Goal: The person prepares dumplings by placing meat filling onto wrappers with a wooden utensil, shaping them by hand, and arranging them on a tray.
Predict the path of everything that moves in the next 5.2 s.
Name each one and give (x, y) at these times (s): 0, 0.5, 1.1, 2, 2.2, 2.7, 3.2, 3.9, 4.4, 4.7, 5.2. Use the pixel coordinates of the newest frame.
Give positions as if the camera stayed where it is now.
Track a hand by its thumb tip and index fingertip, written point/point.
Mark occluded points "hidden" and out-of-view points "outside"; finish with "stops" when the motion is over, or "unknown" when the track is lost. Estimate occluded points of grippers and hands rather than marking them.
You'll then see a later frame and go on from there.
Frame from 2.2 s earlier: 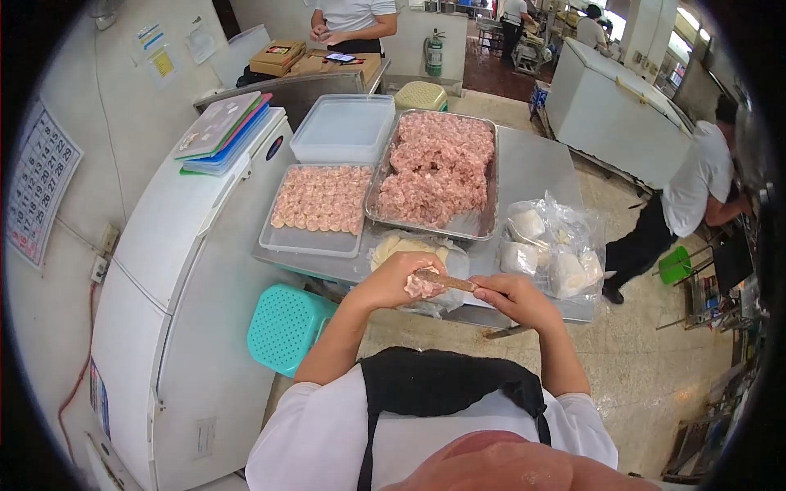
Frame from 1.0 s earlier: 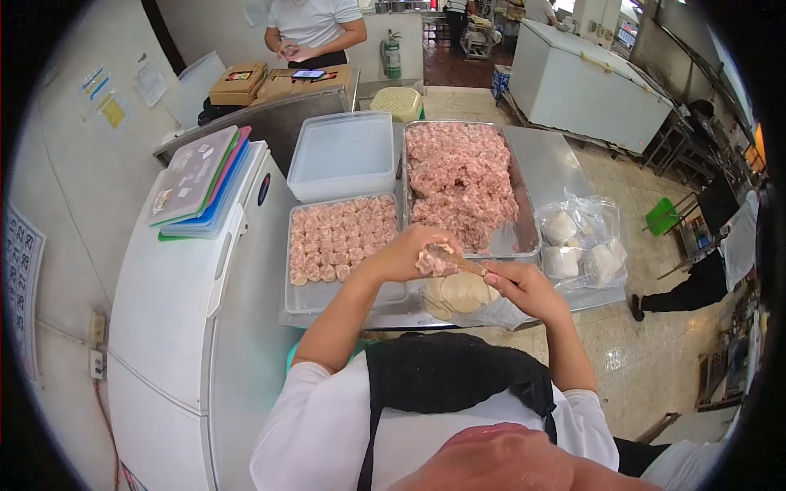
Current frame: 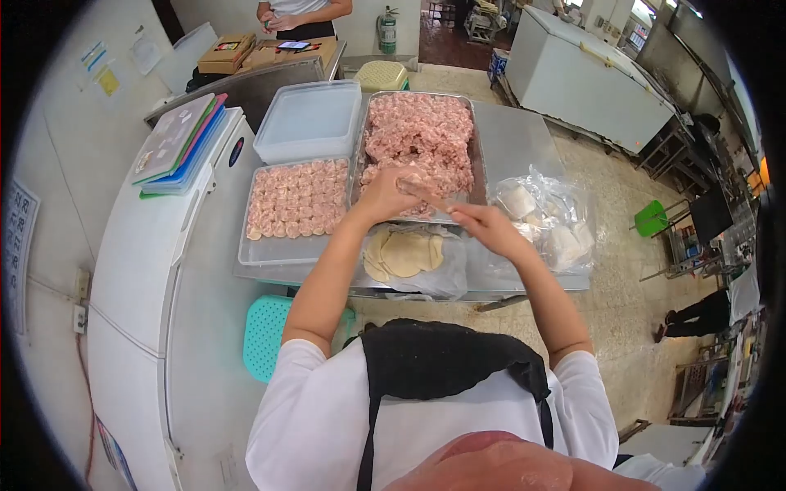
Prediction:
wooden spatula: (434, 201) (475, 200) (482, 201) (447, 234) (387, 250) (314, 290) (287, 299) (286, 310) (304, 296) (329, 297) (441, 319)
meat-filled dumpling: (407, 188) (418, 187) (453, 202) (401, 225) (349, 234) (294, 269) (262, 288) (263, 295) (274, 285) (275, 269) (302, 234)
left hand: (422, 201)/(418, 178) (432, 204)/(419, 179) (470, 221)/(455, 164) (410, 245)/(398, 170) (368, 252)/(349, 179) (311, 292)/(305, 268) (278, 315)/(279, 283) (278, 319)/(276, 296) (290, 311)/(290, 285) (289, 295)/(288, 267) (309, 248)/(298, 220)
right hand: (457, 219)/(453, 209) (492, 207)/(492, 201) (500, 210)/(499, 203) (468, 240)/(465, 257) (409, 266)/(411, 259) (346, 310)/(349, 295) (316, 328)/(323, 306) (311, 327)/(313, 307) (330, 323)/(335, 305) (348, 323)/(354, 308) (448, 352)/(447, 339)

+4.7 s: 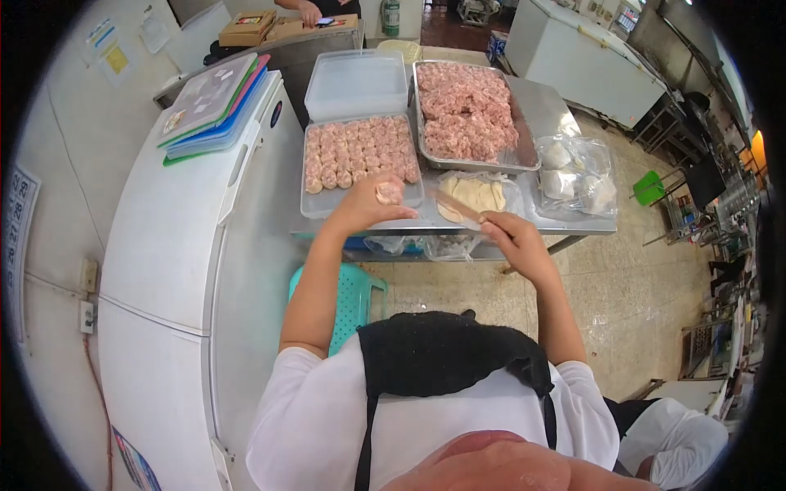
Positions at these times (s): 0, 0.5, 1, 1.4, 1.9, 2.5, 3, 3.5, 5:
wooden spatula: (462, 209) (543, 231) (570, 228) (560, 194) (516, 134) (513, 126) (507, 126) (508, 126) (472, 181)
meat-filled dumpling: (388, 193) (384, 175) (412, 186) stops
left hand: (409, 215)/(402, 191) (396, 187)/(378, 162) (417, 193)/(404, 161) (421, 186)/(406, 158) (412, 190)/(392, 158) (494, 199)/(488, 184) (487, 200)/(480, 187) (485, 186)/(479, 181) (471, 198)/(465, 182)
right hand: (486, 228)/(484, 217) (554, 257)/(548, 250) (580, 252)/(574, 247) (576, 212)/(569, 207) (521, 143)/(515, 136) (519, 147)/(519, 147) (512, 146)/(511, 142) (509, 146)/(507, 145) (488, 198)/(482, 181)

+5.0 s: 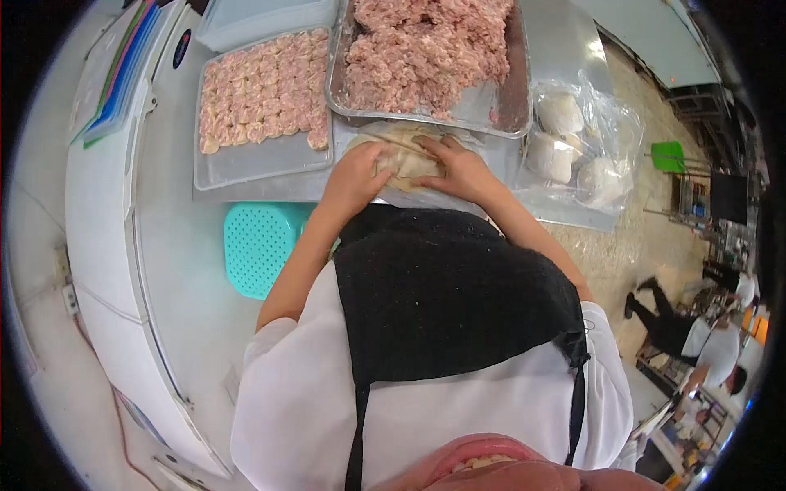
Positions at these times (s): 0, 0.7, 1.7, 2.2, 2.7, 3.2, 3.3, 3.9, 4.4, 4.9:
wooden spatula: (403, 145) (431, 135) (432, 130) (421, 152) (442, 138) (429, 141) (430, 137) (465, 133) (435, 152) (439, 128)
round dumpling wrapper: hidden hidden hidden (389, 155) (403, 134) (382, 135) (386, 139) (401, 158) (400, 146) (401, 145)
left hand: (395, 174)/(391, 147) (394, 156)/(404, 146) (415, 150)/(409, 140) (386, 140)/(385, 130) (400, 138)/(401, 135) (386, 133)/(383, 127) (388, 135)/(386, 130) (414, 164)/(415, 141) (397, 158)/(396, 137) (397, 142)/(394, 138)
right hand: (422, 175)/(422, 144) (447, 166)/(448, 141) (449, 164)/(451, 141) (437, 176)/(436, 156) (454, 173)/(460, 149) (447, 162)/(450, 150) (442, 156)/(445, 144) (463, 157)/(466, 155) (460, 169)/(465, 158) (458, 162)/(456, 149)

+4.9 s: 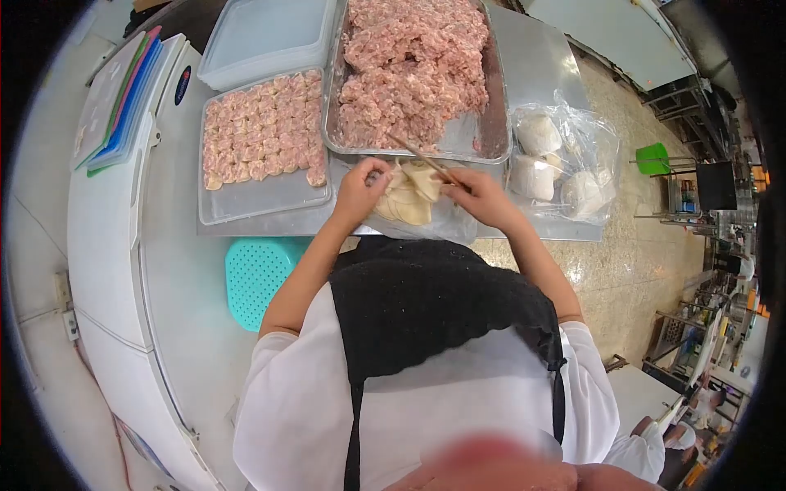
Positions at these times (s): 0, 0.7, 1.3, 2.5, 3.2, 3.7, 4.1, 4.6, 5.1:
wooden spatula: (426, 161) (463, 143) (417, 143) (445, 148) (452, 138) (468, 135) (491, 145) (427, 146) (428, 135)
round dumpling wrapper: (393, 178) (433, 181) (396, 183) (367, 174) (374, 163) (339, 163) (322, 169) (332, 163) (371, 108)
left hand: (389, 176)/(386, 172) (416, 189)/(419, 184) (391, 177)/(391, 178) (367, 178)/(376, 164) (363, 152)/(369, 144) (326, 155)/(330, 144) (309, 161)/(314, 149) (312, 154)/(328, 144) (314, 94)/(365, 74)
right hand: (446, 190)/(442, 179) (452, 188)/(453, 186) (418, 187)/(427, 182) (474, 147)/(487, 150) (477, 134)/(482, 135) (500, 126)/(517, 129) (509, 139)/(518, 143) (441, 143)/(455, 155) (463, 152)/(462, 138)

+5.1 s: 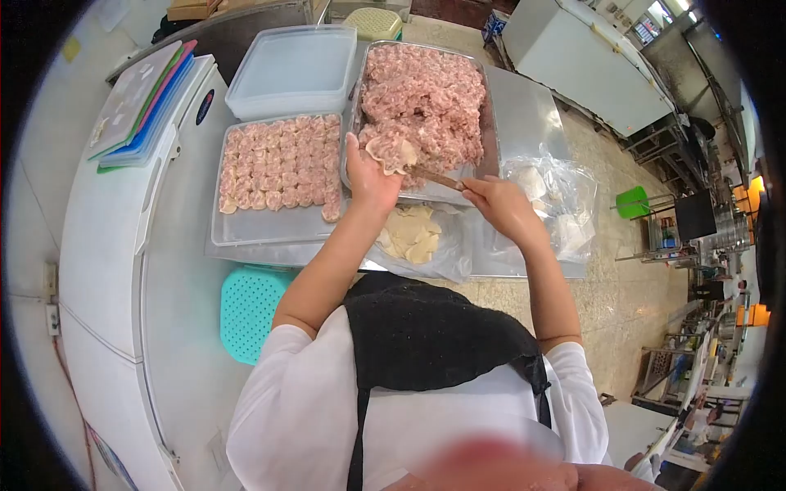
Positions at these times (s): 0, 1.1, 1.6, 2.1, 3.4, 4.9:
wooden spatula: (438, 179) (490, 177) (489, 151) (392, 157) (464, 197) (424, 188)
round dumpling wrapper: (392, 153) (463, 173) (441, 158) (345, 156) (328, 211) (332, 210)
left hand: (345, 135)/(387, 124) (478, 186)/(469, 167) (463, 162)/(447, 140) (366, 176)/(358, 154) (324, 227)/(317, 184) (288, 215)/(292, 176)
right hand: (467, 194)/(466, 183) (516, 183)/(502, 172) (512, 166)/(504, 161) (428, 170)/(426, 153) (480, 226)/(478, 217) (447, 220)/(436, 221)

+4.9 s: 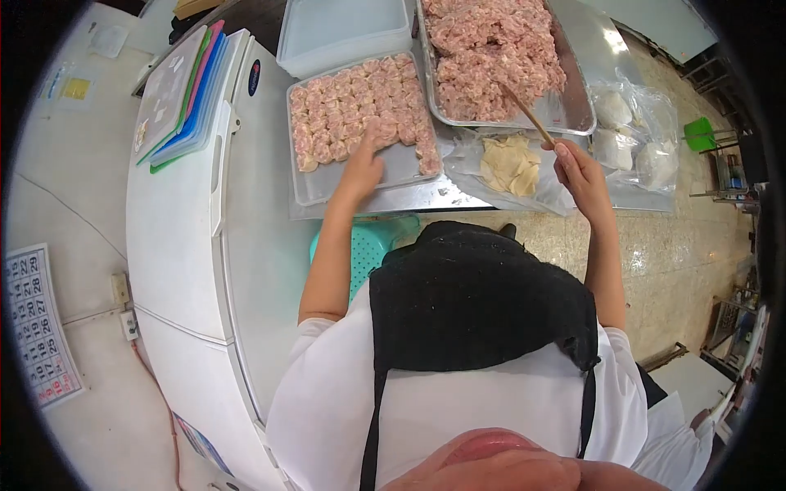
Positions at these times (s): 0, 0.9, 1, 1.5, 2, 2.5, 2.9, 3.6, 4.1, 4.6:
wooden spatula: (528, 114) (557, 120) (569, 106) (544, 117) (554, 120) (534, 105) (554, 101) (543, 85) (522, 81) (532, 77)
round dumpling wrapper: hidden (526, 148) (525, 148) (499, 146) (512, 146) (521, 123) (530, 119) (520, 106) (489, 75) (501, 64)
left hand: (379, 161)/(375, 120) (523, 151)/(520, 146) (527, 153)/(523, 145) (489, 140)/(489, 144) (502, 138)/(499, 140) (496, 110)/(502, 107) (519, 105)/(521, 95) (512, 110)/(504, 101) (443, 51)/(478, 47) (467, 30)/(499, 42)
right hand: (559, 146)/(545, 148) (576, 123)/(579, 125) (587, 103)/(589, 105) (555, 119)/(558, 120) (563, 117)/(569, 124) (535, 130)/(539, 134) (553, 120)/(546, 119) (546, 102)/(546, 109) (547, 95)/(546, 92) (572, 102)/(567, 87)

